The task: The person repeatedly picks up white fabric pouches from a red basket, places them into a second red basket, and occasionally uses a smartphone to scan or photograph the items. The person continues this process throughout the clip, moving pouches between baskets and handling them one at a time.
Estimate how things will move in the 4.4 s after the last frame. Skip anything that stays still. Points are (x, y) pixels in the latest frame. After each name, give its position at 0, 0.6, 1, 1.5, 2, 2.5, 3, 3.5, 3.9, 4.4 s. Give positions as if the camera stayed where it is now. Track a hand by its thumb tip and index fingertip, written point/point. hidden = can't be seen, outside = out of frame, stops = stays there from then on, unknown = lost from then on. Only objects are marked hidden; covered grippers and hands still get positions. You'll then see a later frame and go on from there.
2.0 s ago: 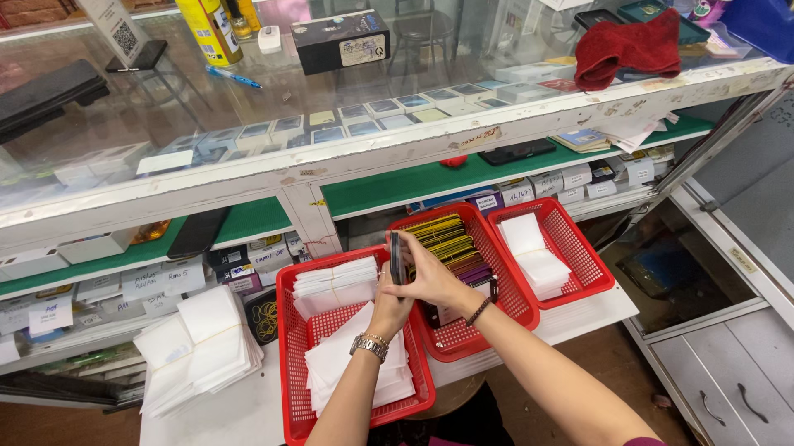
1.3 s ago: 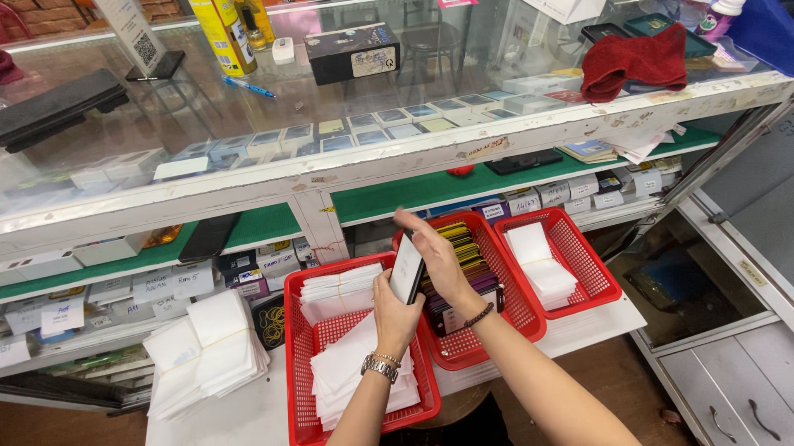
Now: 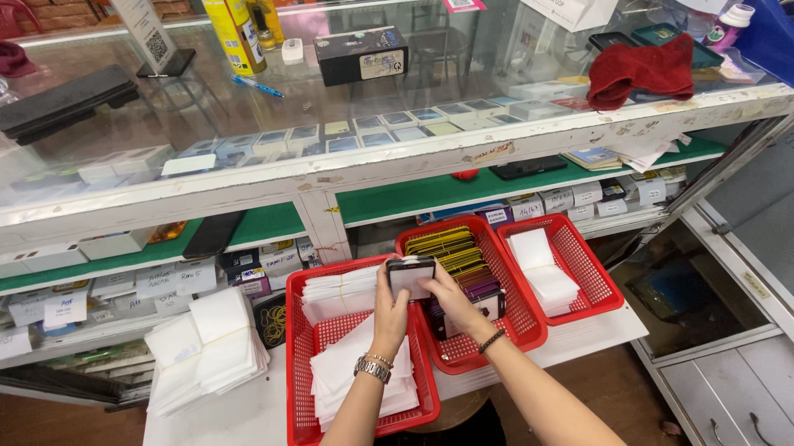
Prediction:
stack of black phone screen panels: (411, 278) (399, 274) (358, 298) (338, 321) (341, 330) (342, 328) (349, 328) (346, 316) (353, 301) (363, 290)
left hand: (404, 291)/(394, 260) (392, 260)/(373, 249) (321, 254)/(347, 247) (334, 289)/(343, 298) (340, 309)/(354, 302) (339, 315)/(364, 294) (349, 315)/(377, 301) (368, 301)/(362, 291) (339, 272)/(365, 270) (347, 263)/(360, 264)
right hand: (424, 280)/(415, 262) (402, 283)/(405, 255) (362, 293)/(349, 297) (338, 346)/(344, 333) (397, 284)/(399, 276) (367, 286)/(369, 287) (395, 248)/(390, 257) (364, 308)/(356, 316) (408, 273)/(398, 270) (377, 296)/(361, 300)

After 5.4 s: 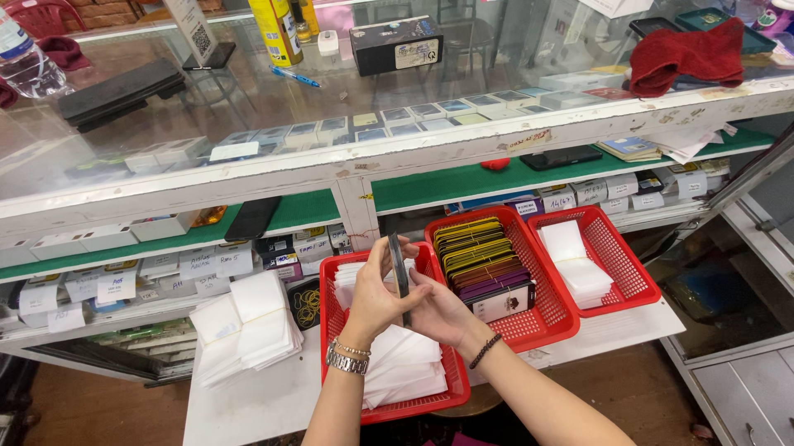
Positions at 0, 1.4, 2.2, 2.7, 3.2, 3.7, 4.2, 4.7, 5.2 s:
stack of black phone screen panels: (399, 278) (496, 306) (498, 310) stops
stack of white pouches: (402, 363) (402, 363) (402, 363) (402, 363) (396, 373) (397, 376) (397, 375) (380, 316) (390, 318)
left hand: (431, 290)/(406, 241) (479, 318)/(481, 304) (459, 315)/(470, 292) (389, 298)/(378, 291) (395, 379)/(379, 328) (391, 392)/(377, 346) (388, 389)/(384, 356) (379, 341)/(367, 298) (385, 334)/(382, 315)
right hand: (415, 267)/(390, 274) (508, 287)/(506, 281) (515, 307)/(511, 285) (414, 297)/(411, 289) (403, 352)/(398, 338) (412, 385)/(412, 344) (419, 381)/(415, 358) (411, 327)/(389, 292) (415, 323)/(402, 305)

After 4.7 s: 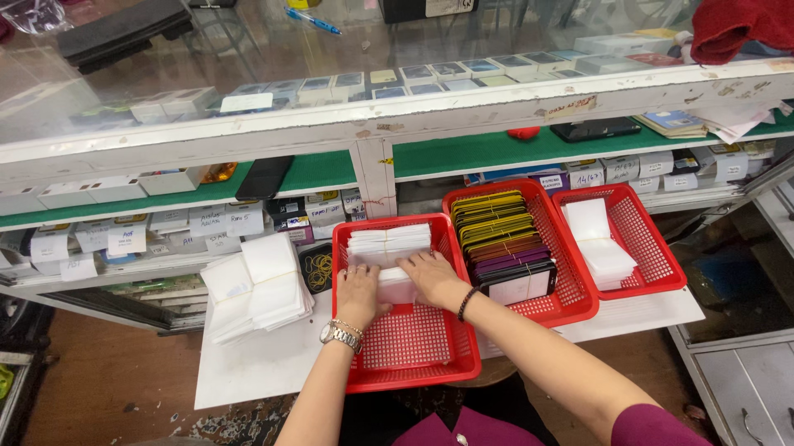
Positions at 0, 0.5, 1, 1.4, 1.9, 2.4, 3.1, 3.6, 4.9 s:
stack of white pouches: (395, 285) (403, 287) (412, 290) (382, 289) (390, 287) (387, 277) (395, 286) (350, 272) (367, 305)
left hand: (386, 306)/(376, 264) (393, 300)/(390, 281) (396, 295)/(392, 289) (390, 295)/(390, 290) (361, 255)/(362, 247) (370, 276)/(370, 252) (388, 288)/(365, 259) (342, 260)/(345, 255) (374, 282)/(382, 275)
right hand: (419, 295)/(399, 259) (423, 292)/(411, 273) (418, 265)/(414, 266) (418, 254)/(413, 244) (388, 291)/(395, 268) (393, 296)/(401, 264) (399, 290)/(405, 265) (413, 275)/(419, 271) (439, 208)/(410, 225)

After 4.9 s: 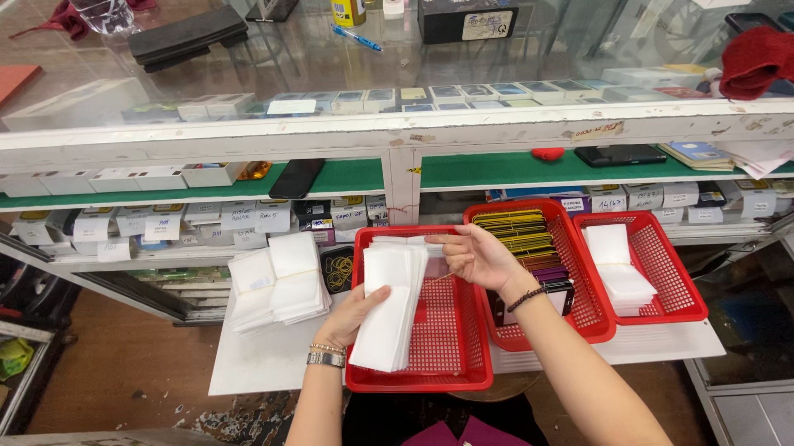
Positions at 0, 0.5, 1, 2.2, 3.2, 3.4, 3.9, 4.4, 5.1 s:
stack of white pouches: (388, 305) (397, 299) (424, 290) (425, 274) (407, 262) (363, 251) (254, 277) (267, 282) (252, 285)
left hand: (390, 289)/(398, 284) (408, 284)/(412, 276) (415, 269)/(417, 263) (412, 261)/(415, 264) (398, 267)/(397, 267) (354, 258)/(347, 254) (249, 271)/(235, 269) (270, 281)/(233, 272) (414, 294)/(401, 262)
right hand: (459, 222)/(430, 236) (411, 301)/(401, 292) (433, 276)/(433, 278) (439, 268)/(440, 268) (420, 252)/(420, 254) (370, 265)/(378, 251) (322, 272)/(324, 267) (336, 274)/(333, 277) (423, 277)/(412, 252)

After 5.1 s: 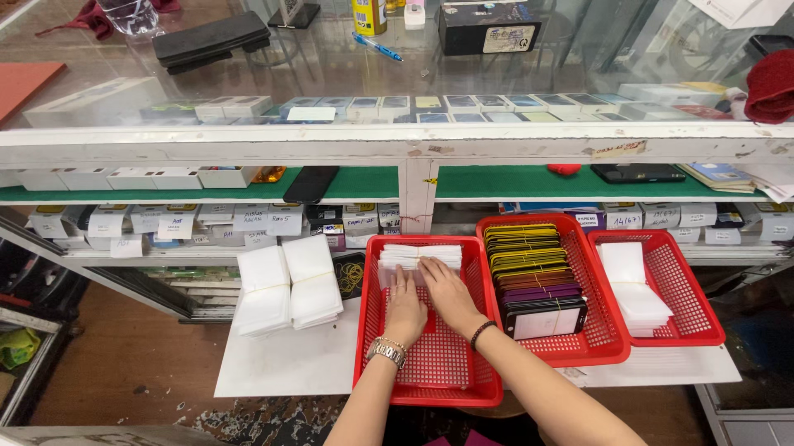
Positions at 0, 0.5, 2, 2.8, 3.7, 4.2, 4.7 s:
bundle of screen panels in white sleeves: (417, 269) (412, 282) (395, 305) (367, 287) (410, 307) (421, 302) (421, 311)
single white sleeve: hidden hidden hidden hidden (439, 278) (423, 287) (422, 278)
left hand: (421, 303)/(409, 270) (404, 302)/(397, 285) (388, 296)/(411, 293) (351, 280)/(381, 268) (406, 290)/(401, 288) (413, 258)/(413, 261) (414, 262)/(421, 268)
right hand: (431, 287)/(422, 261) (429, 288)/(423, 276) (449, 263)/(452, 264) (401, 318)/(400, 312) (439, 278)/(443, 274) (427, 284)/(422, 278) (424, 298)/(417, 290)

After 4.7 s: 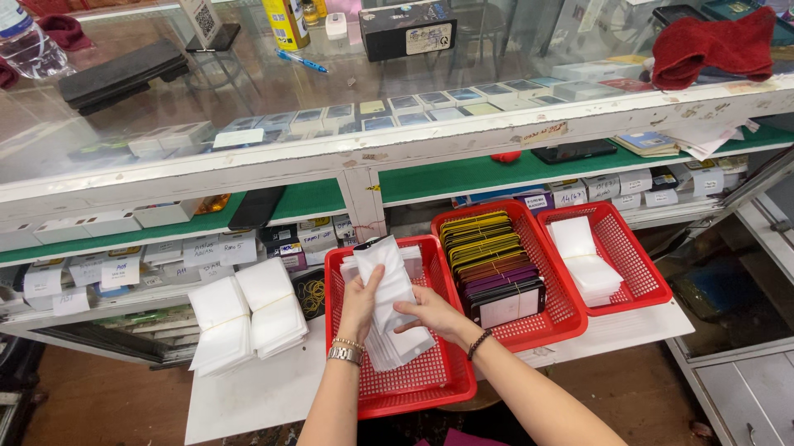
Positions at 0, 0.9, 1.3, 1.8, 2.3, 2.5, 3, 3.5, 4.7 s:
bundle of screen panels in white sleeves: (393, 316) (390, 339) (400, 333) (392, 330) (394, 338) (397, 336) (420, 284) (401, 309) (388, 304)
single black screen panel with white film: (372, 244) (488, 241) (483, 250) (491, 248) stops
single white sleeve: (387, 284) (414, 296) (372, 303) (391, 315) (382, 307) (385, 307) (389, 329) (386, 370) (386, 370)
left hand: (380, 269)/(388, 273) (406, 291)/(407, 300) (365, 304)/(361, 300) (368, 327)/(367, 330) (375, 318)/(360, 320) (369, 316)/(362, 319) (373, 328)/(367, 331) (383, 294)/(386, 296) (378, 262)/(385, 263)
right hand: (395, 302)/(387, 295) (522, 221)/(519, 222) (488, 238)/(495, 224) (392, 327)/(412, 287) (382, 323)/(398, 302) (389, 321)/(394, 308) (420, 288)/(423, 272) (397, 305)/(397, 295) (395, 306)/(390, 296)

